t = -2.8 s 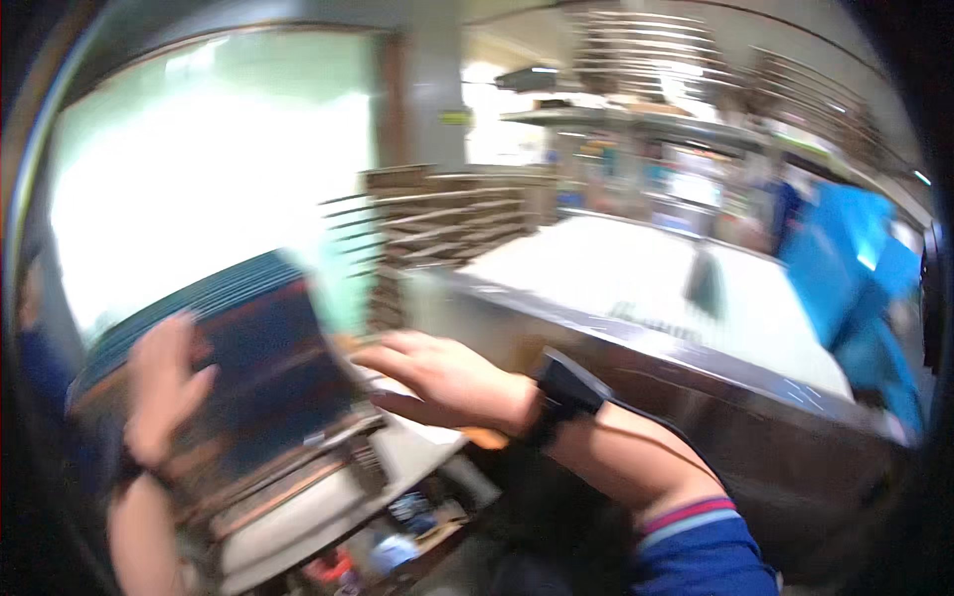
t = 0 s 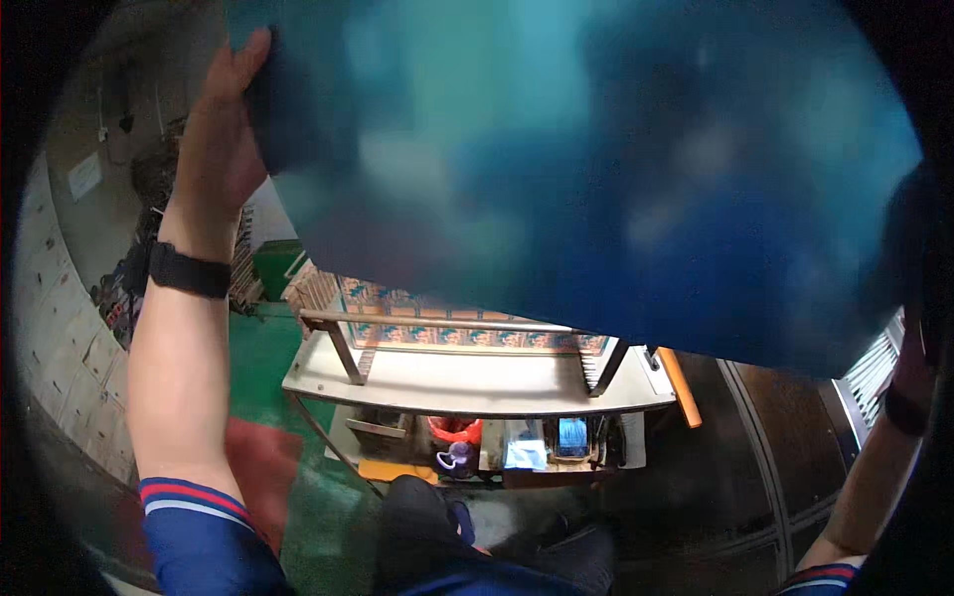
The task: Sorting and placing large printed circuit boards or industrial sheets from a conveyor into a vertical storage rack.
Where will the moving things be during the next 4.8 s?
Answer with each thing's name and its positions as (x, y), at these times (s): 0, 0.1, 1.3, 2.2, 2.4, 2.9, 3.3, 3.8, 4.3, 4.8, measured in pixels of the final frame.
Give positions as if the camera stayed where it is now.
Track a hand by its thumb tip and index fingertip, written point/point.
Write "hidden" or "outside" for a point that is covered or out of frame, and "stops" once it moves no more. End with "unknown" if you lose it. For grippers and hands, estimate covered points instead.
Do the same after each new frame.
blue and copper circuit board: (581, 149) (571, 143) (564, 105) (540, 28) (526, 122) (515, 86) (489, 115) (489, 133) (491, 161) (488, 140)
left hand: (251, 44)/(286, 22) (252, 59)/(279, 38) (224, 78)/(240, 63) (206, 54)/(247, 65) (259, 112)/(281, 88) (288, 111)/(284, 95) (299, 135)/(307, 132) (297, 153)/(301, 158) (312, 168)/(304, 162) (328, 150)/(308, 131)

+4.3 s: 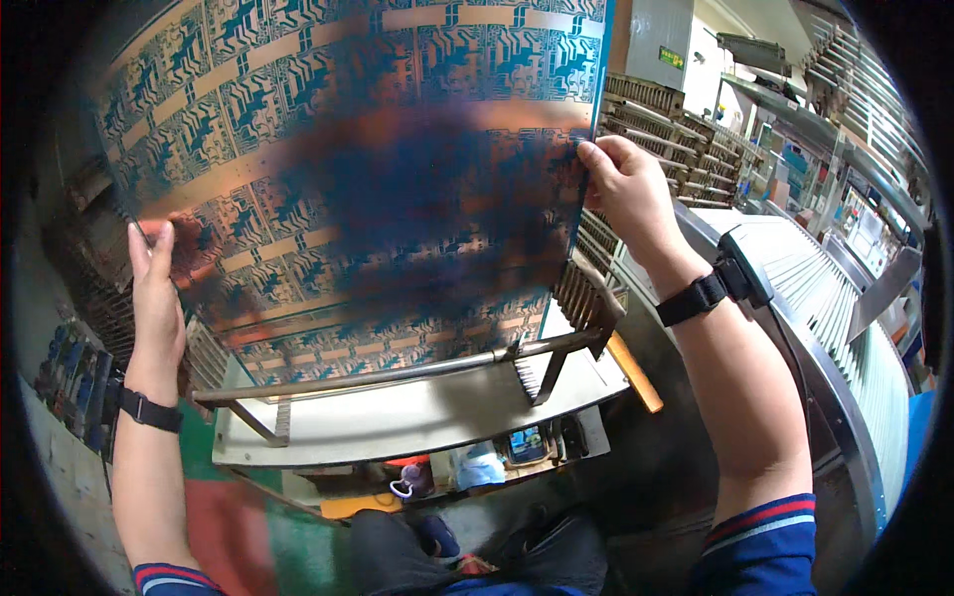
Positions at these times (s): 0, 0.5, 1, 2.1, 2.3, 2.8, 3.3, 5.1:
blue and copper circuit board: (365, 161) (364, 136) (363, 152) (379, 257) stops
left hand: (165, 223)/(164, 213) (167, 202)/(153, 179) (168, 228)/(160, 211) (468, 372)/(464, 350) (503, 362)/(494, 351) (495, 359)/(484, 359) (472, 363)/(474, 348) (398, 335)/(399, 323)
right hand: (581, 146)/(580, 164) (607, 130)/(609, 143) (590, 129)/(606, 133) (534, 311)/(545, 296) (520, 347)/(533, 333) (512, 350)/(519, 338) (497, 360)/(515, 338) unknown

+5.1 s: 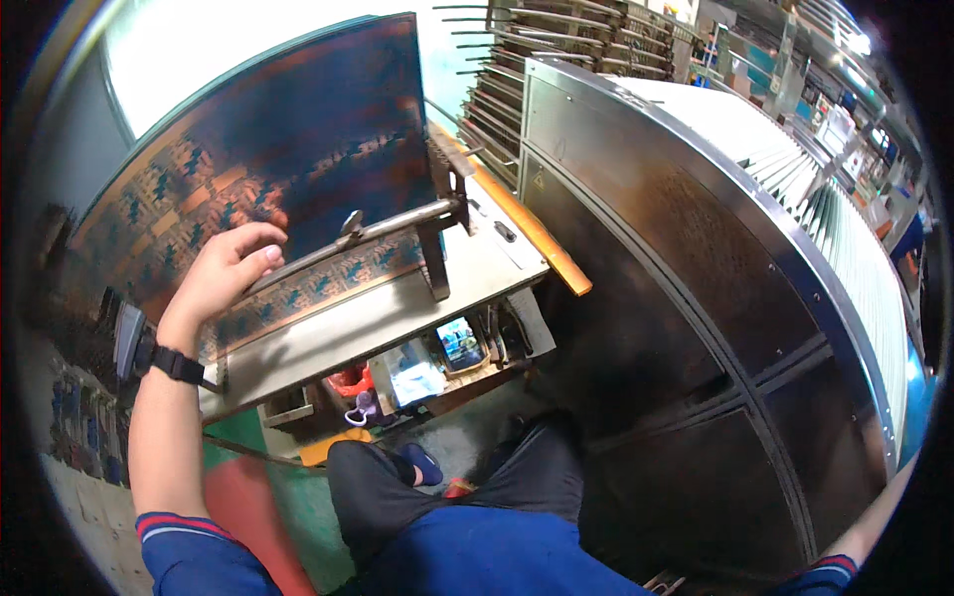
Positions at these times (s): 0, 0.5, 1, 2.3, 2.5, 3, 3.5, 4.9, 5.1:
blue and copper circuit board: hidden hidden (184, 55) (182, 69) (183, 69) (175, 62) (181, 91) (198, 91) (196, 104)

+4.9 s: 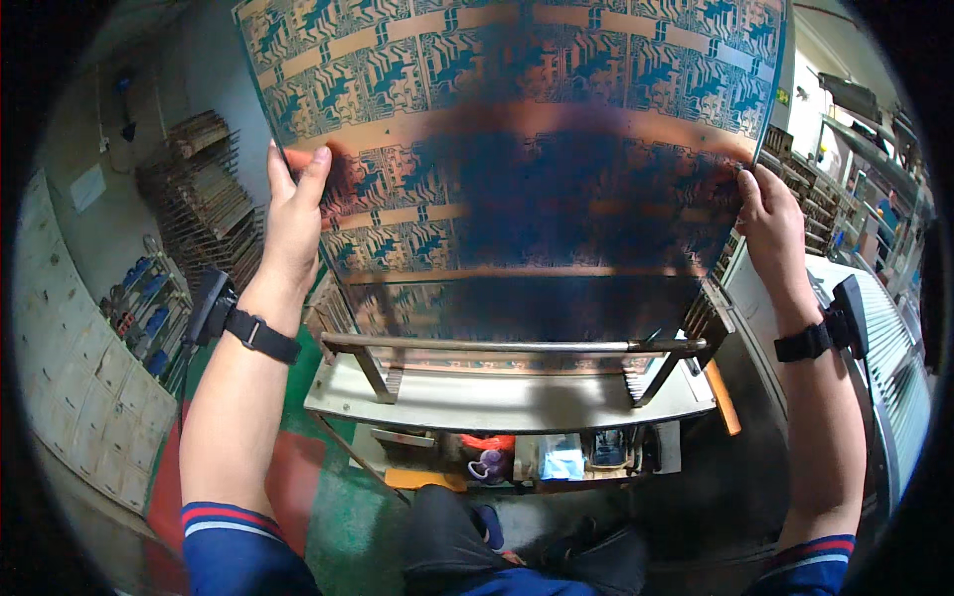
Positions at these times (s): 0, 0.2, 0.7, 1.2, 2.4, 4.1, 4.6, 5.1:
blue and copper circuit board: (522, 127) (515, 137) (522, 150) (549, 165) (514, 350) stops
left hand: (322, 145)/(316, 143) (326, 153)/(318, 148) (314, 180)/(310, 183) (306, 195)/(281, 180) (499, 289)/(526, 249) unknown
right hand: (744, 171)/(742, 169) (741, 171)/(742, 166) (731, 163)/(730, 157) (724, 186)/(746, 161) unknown

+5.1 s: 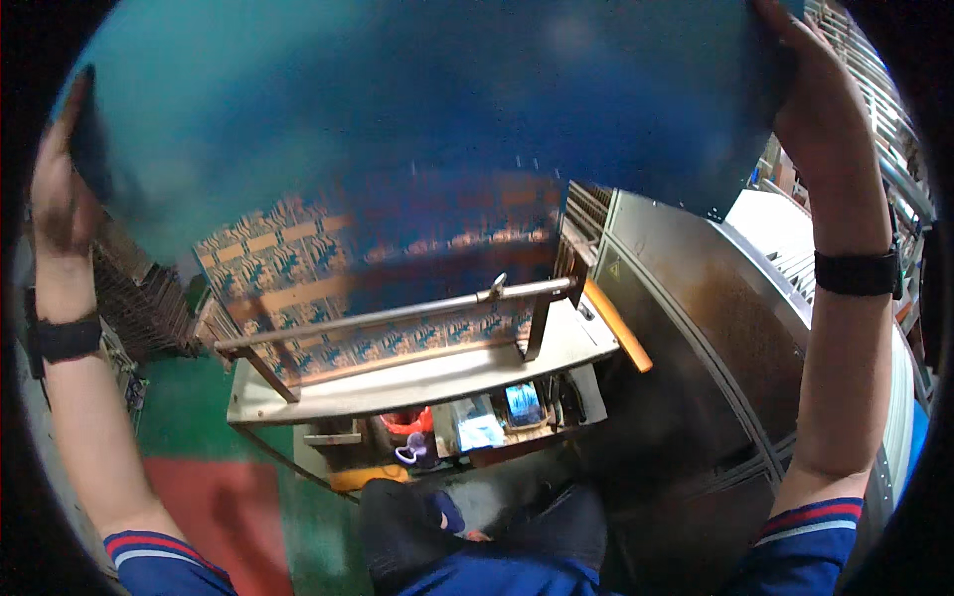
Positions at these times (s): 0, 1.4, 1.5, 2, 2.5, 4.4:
blue and copper circuit board: (432, 89) (309, 71) (295, 99) (316, 139) (354, 191) (373, 241)
left hand: (66, 127)/(82, 91) (159, 170)/(151, 145) (173, 189)/(172, 169) (186, 237)/(181, 227) (191, 243)/(196, 232) (234, 368)/(235, 363)
right hand: outside (657, 32)/(635, 20) (631, 42)/(616, 47) (545, 88)/(549, 96) (548, 147)/(544, 143) (441, 311)/(431, 282)

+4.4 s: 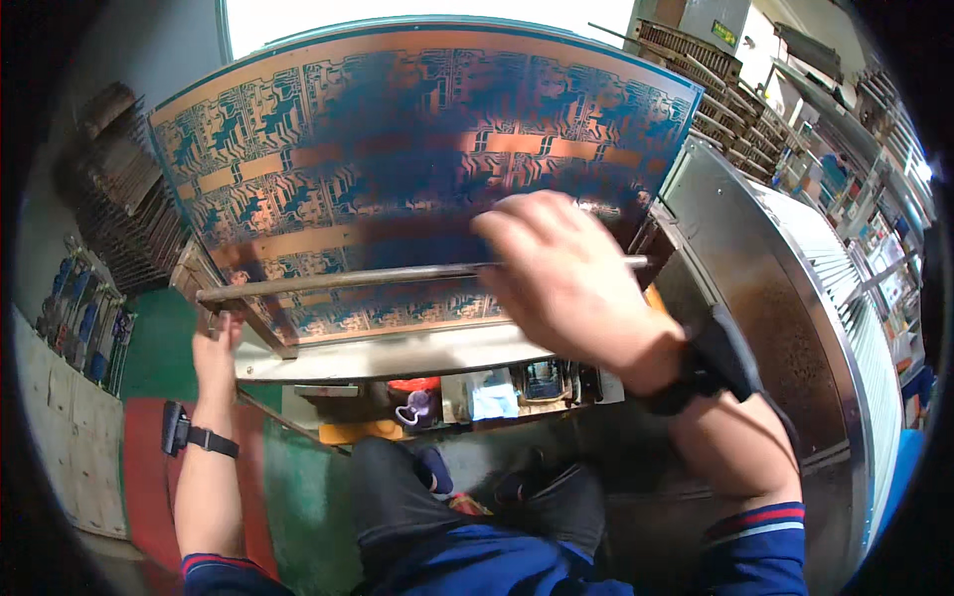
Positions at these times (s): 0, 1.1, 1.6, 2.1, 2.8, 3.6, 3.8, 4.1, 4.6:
blue and copper circuit board: (425, 171) (421, 121) (369, 136) stops
slotted metal rack: (417, 276) (376, 226) (347, 233) stops
left hand: (221, 313)/(223, 306) (344, 338)/(342, 329) (320, 300)/(321, 287) (324, 295)/(322, 278) (327, 297)/(330, 276) (303, 263)/(295, 231) (311, 263)/(304, 230) (304, 260)/(297, 227) (301, 275)/(290, 256)
right hand: (502, 275)/(499, 237) (527, 169)/(544, 172) (529, 168)/(544, 171) (526, 167)/(537, 168) (533, 167)/(546, 169) (534, 166)/(537, 163) (536, 167)/(537, 162) (532, 165)/(539, 165) (522, 168)/(535, 171)

